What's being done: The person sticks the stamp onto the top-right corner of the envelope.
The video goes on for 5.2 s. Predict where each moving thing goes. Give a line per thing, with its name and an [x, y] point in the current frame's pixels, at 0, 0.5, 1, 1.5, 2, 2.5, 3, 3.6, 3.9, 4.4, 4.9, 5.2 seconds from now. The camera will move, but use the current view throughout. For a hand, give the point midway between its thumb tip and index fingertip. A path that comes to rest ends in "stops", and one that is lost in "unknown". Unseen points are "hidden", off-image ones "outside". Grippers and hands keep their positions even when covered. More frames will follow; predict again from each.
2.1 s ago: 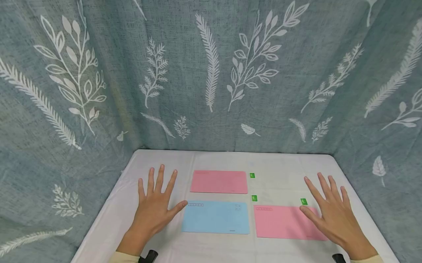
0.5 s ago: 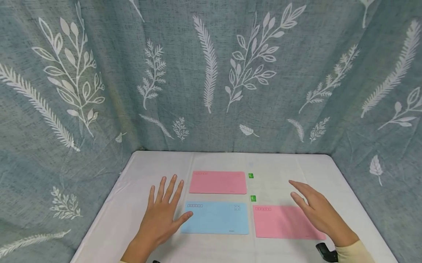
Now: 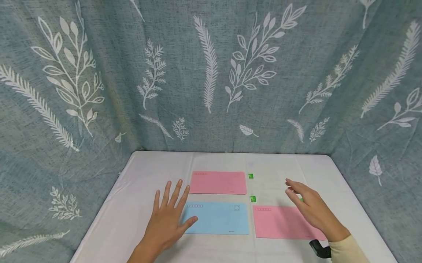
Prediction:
left hand: [186, 199] [190, 204] [196, 207] [199, 208] [201, 210] [205, 212] [209, 216] [213, 217] stops
right hand: [275, 182] [272, 182] [268, 184] [267, 187] [265, 187] [263, 187] [262, 188] [261, 189] [258, 189] [255, 187] [249, 190] [248, 193]

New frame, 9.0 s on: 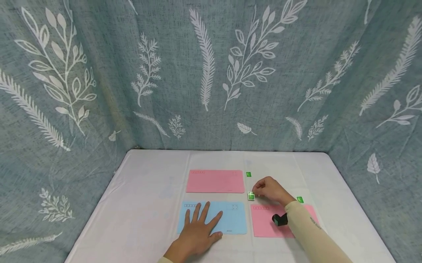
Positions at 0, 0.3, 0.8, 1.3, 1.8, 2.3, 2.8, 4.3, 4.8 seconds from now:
small green stamp: [251, 197] [251, 197] [250, 197] [248, 196] [244, 197] [242, 199] [237, 201] [230, 205] [230, 206]
right hand: [244, 190] [243, 190] [243, 191] [241, 190] [238, 190] [236, 192] [232, 194] [225, 198] [223, 199]

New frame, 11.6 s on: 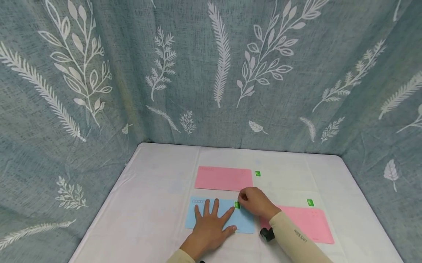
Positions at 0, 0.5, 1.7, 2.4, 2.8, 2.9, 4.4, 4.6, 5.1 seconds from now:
right hand: [230, 198] [231, 197] [232, 197] [232, 194] [238, 184] [242, 180] [250, 171] stops

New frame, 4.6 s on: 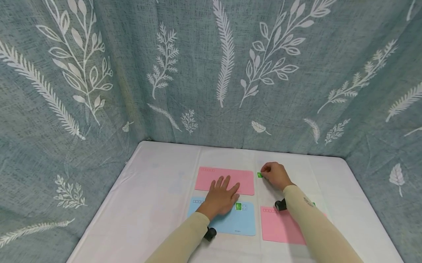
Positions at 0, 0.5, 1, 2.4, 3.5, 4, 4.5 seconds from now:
small green stamp: [260, 175] [259, 175] [260, 175] [252, 173] [242, 172] stops
right hand: [252, 172] [252, 171] [252, 170] [244, 168] [235, 167] stops

